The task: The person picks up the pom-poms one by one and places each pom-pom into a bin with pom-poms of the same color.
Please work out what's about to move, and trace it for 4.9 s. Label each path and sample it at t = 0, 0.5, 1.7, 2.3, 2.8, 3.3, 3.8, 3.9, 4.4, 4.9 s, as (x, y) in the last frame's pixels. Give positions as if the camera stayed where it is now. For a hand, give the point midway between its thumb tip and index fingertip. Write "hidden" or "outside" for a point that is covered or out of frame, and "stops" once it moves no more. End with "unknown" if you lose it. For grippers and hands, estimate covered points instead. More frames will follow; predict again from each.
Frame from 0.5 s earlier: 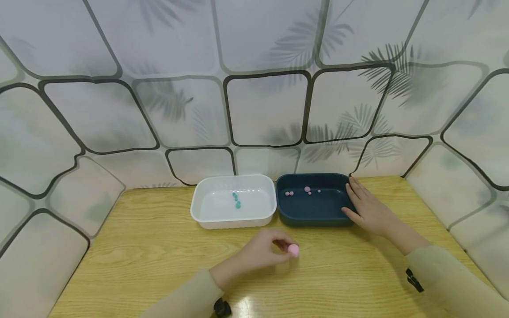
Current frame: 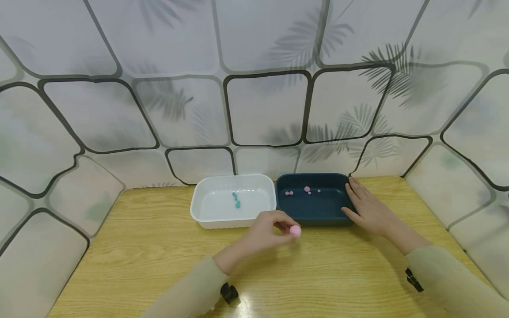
large pink pom-pom: (295, 231) (297, 215) (298, 188) (297, 180) (297, 182) (305, 209) stops
left hand: (298, 233) (301, 217) (300, 189) (300, 181) (299, 182) (297, 180) (296, 182) (296, 183) (293, 191) unknown

